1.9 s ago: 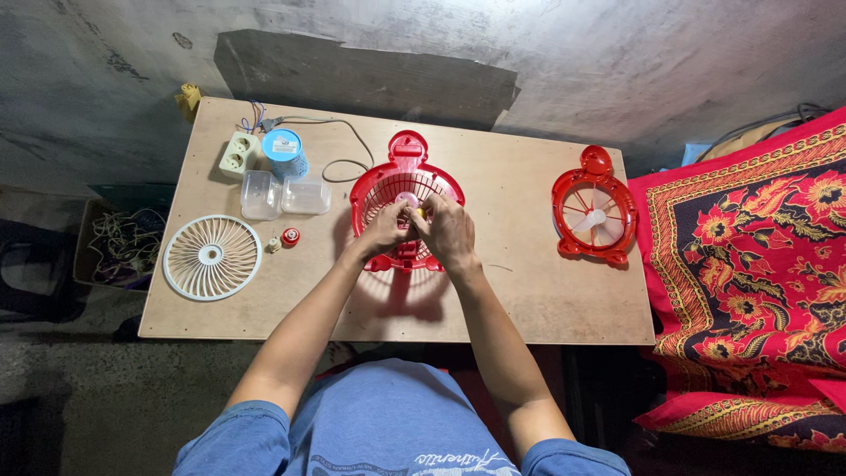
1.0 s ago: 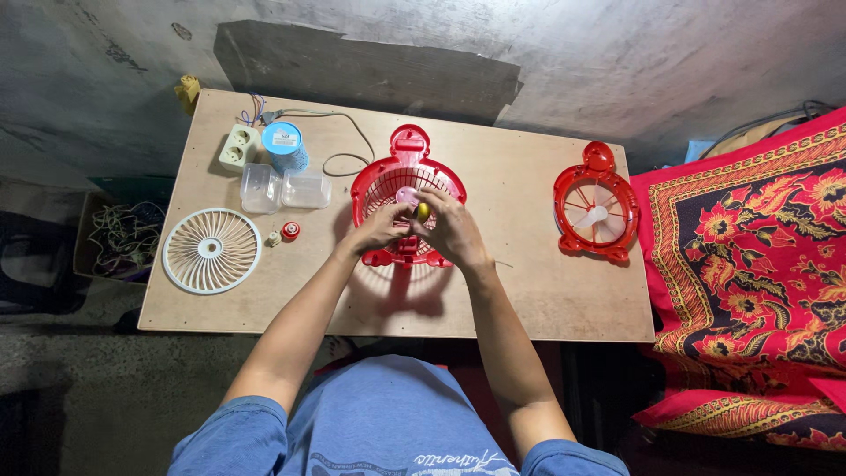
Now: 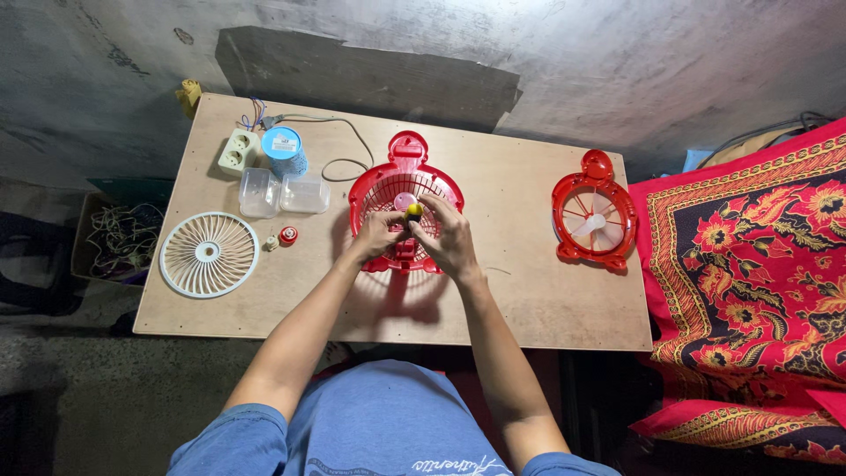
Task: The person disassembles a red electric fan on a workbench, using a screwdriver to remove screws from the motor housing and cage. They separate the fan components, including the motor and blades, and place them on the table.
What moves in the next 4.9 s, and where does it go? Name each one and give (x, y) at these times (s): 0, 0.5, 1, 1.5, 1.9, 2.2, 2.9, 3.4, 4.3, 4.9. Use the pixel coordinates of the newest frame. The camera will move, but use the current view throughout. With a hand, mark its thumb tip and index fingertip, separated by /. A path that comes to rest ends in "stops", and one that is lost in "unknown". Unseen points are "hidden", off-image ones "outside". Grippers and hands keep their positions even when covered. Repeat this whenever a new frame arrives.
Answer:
yellow and black screwdriver: (411, 216) (417, 214) (437, 195) (442, 197) (483, 206) (510, 223) (496, 226) (471, 200) stops
left hand: (411, 231)/(410, 217) (419, 238)/(414, 211) (408, 216)/(415, 208) (411, 184)/(424, 179) (466, 201)/(484, 182) (494, 230)/(499, 200) (489, 225)/(489, 198) (403, 204)/(391, 191) (396, 209)/(402, 209) (398, 215)/(390, 201)
right hand: (412, 221)/(420, 193) (414, 218)/(421, 198) (446, 184)/(460, 163) (443, 204)/(455, 178) (491, 219)/(495, 209) (510, 234)/(516, 225) (496, 229)/(512, 217) (408, 225)/(427, 199) (384, 239)/(416, 208) (386, 237)/(418, 198)

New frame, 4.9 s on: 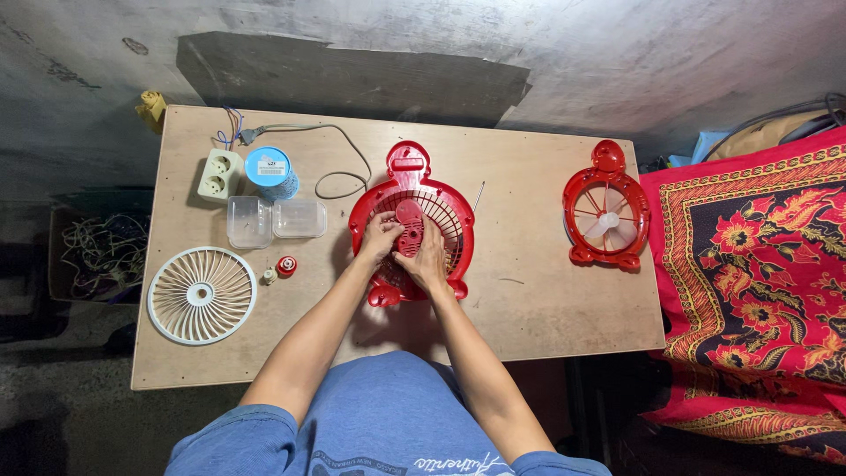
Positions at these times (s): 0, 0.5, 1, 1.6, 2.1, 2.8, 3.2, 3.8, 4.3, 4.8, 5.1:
yellow and black screwdriver: (476, 208) (476, 208) (476, 208) (476, 208) (476, 208) (481, 218) (524, 196) (484, 198) (468, 210) (464, 207) (457, 199)
red slotted motor cover: (408, 230) (417, 217) (505, 201) (540, 206) stops
red fan cage with motor: (411, 231) (418, 222) (418, 222) (418, 222) (418, 222) (418, 222) (418, 222) (418, 222) (418, 222) (421, 222) (427, 223)
left hand: (404, 226)/(395, 211) (407, 209)/(398, 186) (495, 207)/(491, 188) (541, 209)/(532, 189) (530, 197)/(521, 173) (465, 208)/(452, 184) (449, 195)/(435, 173) (419, 242)/(419, 219) (419, 238)/(423, 225) (428, 234)/(426, 228) (430, 236)/(428, 227)
right hand: (394, 255)/(425, 213) (432, 225)/(436, 216) (520, 217)/(521, 210) (553, 211)/(558, 203) (540, 207)/(531, 194) (473, 240)/(461, 226) (525, 199)/(523, 183) (474, 202)/(486, 189) (456, 214)/(463, 202) (453, 213)/(463, 192) (450, 209)/(465, 196)

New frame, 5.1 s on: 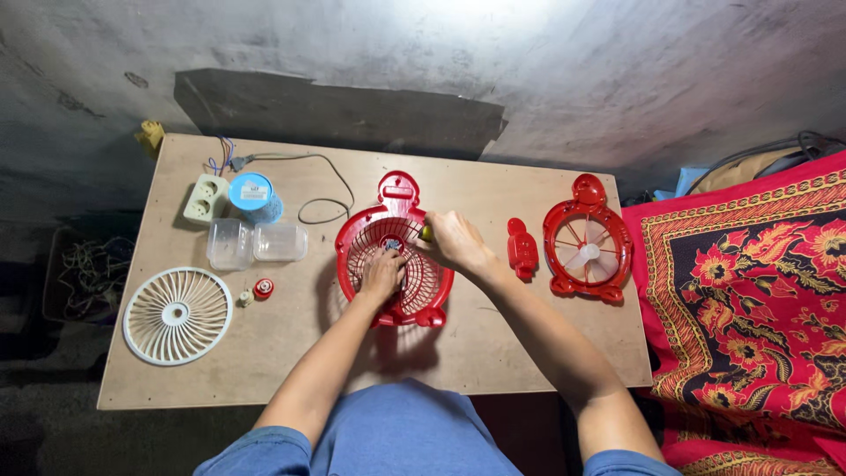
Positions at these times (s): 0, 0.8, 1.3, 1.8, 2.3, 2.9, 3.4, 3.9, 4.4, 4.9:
left hand: (405, 270)/(403, 261) (404, 271)/(405, 262) (408, 271)/(411, 259) (409, 269)/(409, 261) (424, 259)/(426, 248) (429, 251)/(424, 240) (418, 250)/(428, 239) (432, 260)/(422, 238) (415, 251)/(427, 240) (431, 251)/(428, 242)
right hand: (416, 246)/(432, 232) (433, 248)/(435, 249) (425, 238)/(434, 247) (432, 246)/(442, 245) (420, 246)/(428, 242) (427, 234)/(442, 238) (429, 242)/(428, 225) (429, 240)/(439, 241) (422, 238)/(428, 235) (421, 232)/(441, 232)

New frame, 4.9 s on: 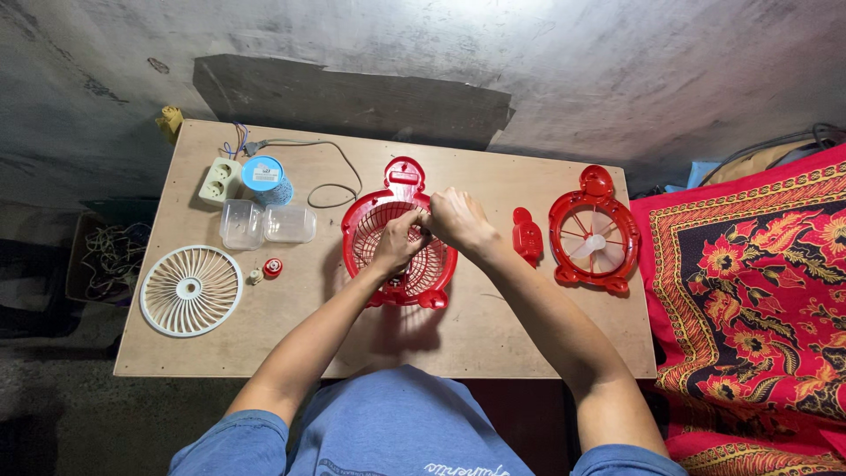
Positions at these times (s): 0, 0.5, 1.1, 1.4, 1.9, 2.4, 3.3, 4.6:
right hand: (421, 214)/(440, 215) (433, 215)/(434, 211) (421, 216)/(443, 224) (435, 216)/(435, 211) (415, 212)/(447, 218) (427, 218)/(413, 223) (430, 222)/(415, 221) (411, 216)/(415, 191)

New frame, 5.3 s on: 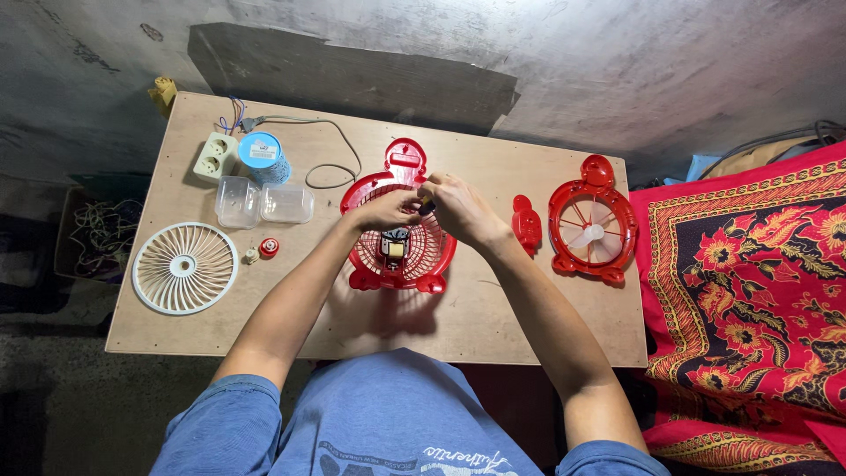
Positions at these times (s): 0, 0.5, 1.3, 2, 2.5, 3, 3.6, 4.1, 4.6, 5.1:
right hand: (429, 205)/(424, 196) (415, 192)/(440, 194) (426, 203)/(425, 186) (436, 201)/(414, 196) (416, 194)/(446, 195) (435, 208)/(432, 198) (424, 190)/(445, 187) (438, 206)/(435, 175) (424, 195)/(443, 188) (436, 203)/(434, 173)

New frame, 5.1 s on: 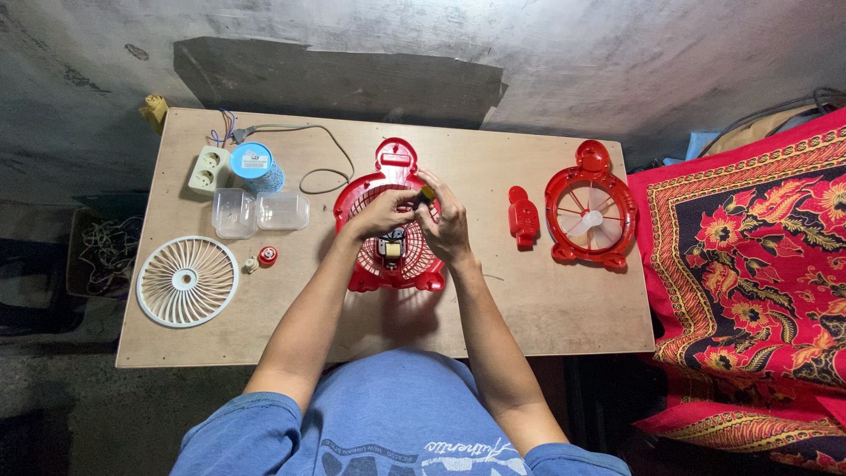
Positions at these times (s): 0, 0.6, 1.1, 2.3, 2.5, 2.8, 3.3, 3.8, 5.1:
left hand: (418, 215)/(425, 206) (421, 216)/(425, 181) (417, 210)/(412, 195) (417, 217)/(423, 184) (411, 216)/(428, 191) (415, 210)/(415, 196) (418, 214)/(432, 186) (419, 211)/(417, 193) (418, 215)/(426, 205)
right hand: (425, 202)/(421, 172) (420, 194)/(425, 171) (405, 193)/(425, 179) (420, 196)/(422, 175) (419, 202)/(416, 172) (411, 192)/(427, 173) (421, 201)/(418, 166) (413, 191)/(429, 183) (420, 202)/(419, 167)

